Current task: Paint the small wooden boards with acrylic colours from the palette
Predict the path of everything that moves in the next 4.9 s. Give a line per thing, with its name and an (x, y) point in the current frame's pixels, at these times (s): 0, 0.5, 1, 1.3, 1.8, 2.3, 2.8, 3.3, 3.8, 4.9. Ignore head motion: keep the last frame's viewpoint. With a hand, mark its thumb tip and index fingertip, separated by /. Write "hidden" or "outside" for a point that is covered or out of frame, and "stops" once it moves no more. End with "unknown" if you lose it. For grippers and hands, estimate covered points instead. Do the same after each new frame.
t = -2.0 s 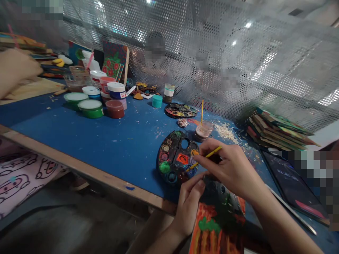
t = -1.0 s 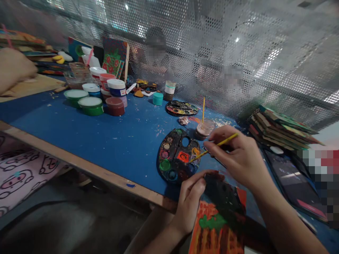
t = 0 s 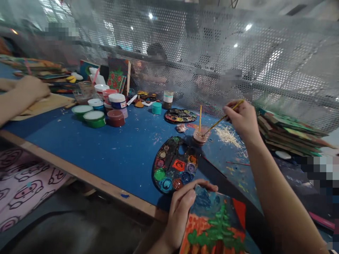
yellow-handled paintbrush: (223, 118) (212, 121) (208, 122) (209, 122) (210, 120) (225, 115) (230, 127) (233, 126) (234, 127) (241, 124)
wooden board painted with a green tree and orange building: (215, 234) (220, 229) (219, 229) (217, 230) (218, 230) stops
left hand: (196, 187)/(210, 187) (196, 184)/(207, 183) (195, 184)/(205, 183) (194, 185)/(204, 183) (196, 184)/(206, 184) (196, 184)/(206, 184) (196, 184)/(205, 181) (197, 183)/(207, 181) (196, 182)/(207, 180) (198, 183)/(209, 183)
right hand: (223, 108)/(225, 109) (210, 118)/(209, 118) (208, 117)/(205, 117) (208, 117)/(206, 117) (211, 113)/(209, 113) (226, 108)/(223, 107) (231, 120)/(228, 119) (236, 119)/(232, 117) (236, 120)/(233, 118) (241, 118)/(238, 116)

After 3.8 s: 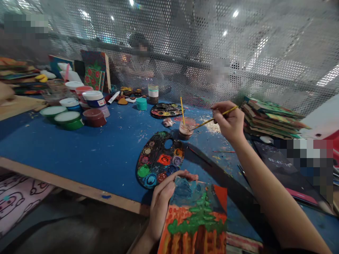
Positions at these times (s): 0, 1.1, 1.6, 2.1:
yellow-handled paintbrush: (214, 119) (220, 115) (191, 111) (198, 106)
right hand: (216, 111)/(213, 109) (220, 108)/(217, 106) (193, 104)/(188, 104) (199, 97)/(193, 97)

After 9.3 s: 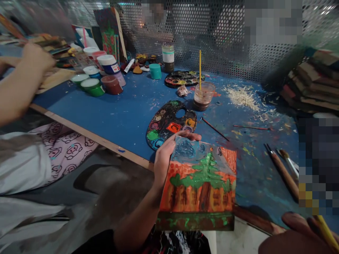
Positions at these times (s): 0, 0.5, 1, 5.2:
wooden board painted with a green tree and orange building: (200, 182) (224, 172) (242, 150) (234, 154)
left hand: (171, 177)/(166, 156) (203, 120)/(216, 116) (228, 108)/(241, 109) (224, 101)/(229, 104)

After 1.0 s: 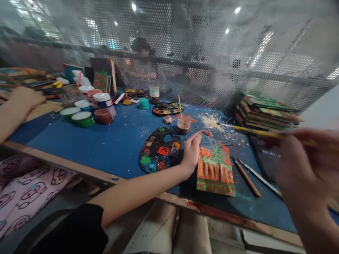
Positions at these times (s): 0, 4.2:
yellow-handled paintbrush: (268, 134) (183, 103)
left hand: (202, 135)/(210, 135) (200, 130)/(204, 131)
right hand: (272, 124)/(270, 120) (178, 97)/(180, 105)

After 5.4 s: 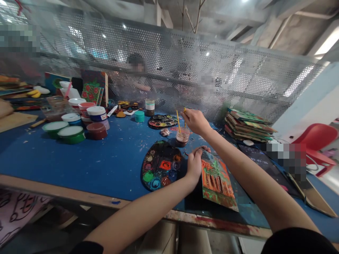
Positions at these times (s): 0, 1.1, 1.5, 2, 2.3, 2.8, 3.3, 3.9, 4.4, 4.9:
yellow-handled paintbrush: (185, 119) (186, 119) (283, 75) (294, 192) (273, 193) (271, 189) (269, 189) (269, 190) (269, 189) (265, 155)
wooden board painted with a green tree and orange building: (217, 178) (216, 178) (217, 178) (218, 175) (221, 177) (223, 178) (223, 178) (222, 178) (222, 178) (223, 181)
left hand: (203, 143)/(205, 143) (201, 142)/(203, 142) (203, 143)/(209, 150) (206, 148)/(211, 148) (207, 149)/(214, 149) (208, 151)/(216, 151) (207, 151)/(214, 150) (208, 151)/(215, 151) (208, 152)/(215, 151) (206, 154)/(213, 154)
right hand: (181, 113)/(182, 119) (181, 114)/(184, 120) (264, 66)/(277, 76) (276, 173)/(280, 181) (255, 182)/(259, 182) (247, 187)/(245, 188) (248, 186)/(245, 188) (251, 186)/(246, 193) (252, 186)/(249, 190) (252, 149)/(256, 152)

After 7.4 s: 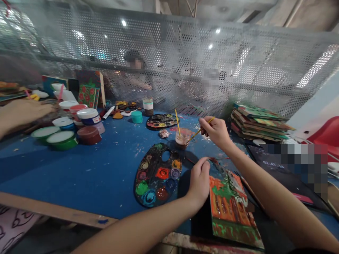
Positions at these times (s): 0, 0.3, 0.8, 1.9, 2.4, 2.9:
yellow-handled paintbrush: (200, 131) (202, 131) (203, 138) (186, 126) (188, 120) (188, 121)
wooden board painted with a green tree and orange building: (230, 202) (230, 202) (231, 203) (229, 205) (228, 201) (222, 190)
left hand: (207, 161)/(215, 161) (208, 162)/(217, 164) (209, 162)/(218, 163) (208, 163)/(219, 162) (209, 156)/(216, 160) (211, 147)/(211, 143)
right hand: (199, 118)/(202, 129) (203, 121)/(205, 134) (199, 132)/(203, 142) (179, 117)/(187, 125) (184, 111)/(194, 121) (183, 115)/(190, 124)

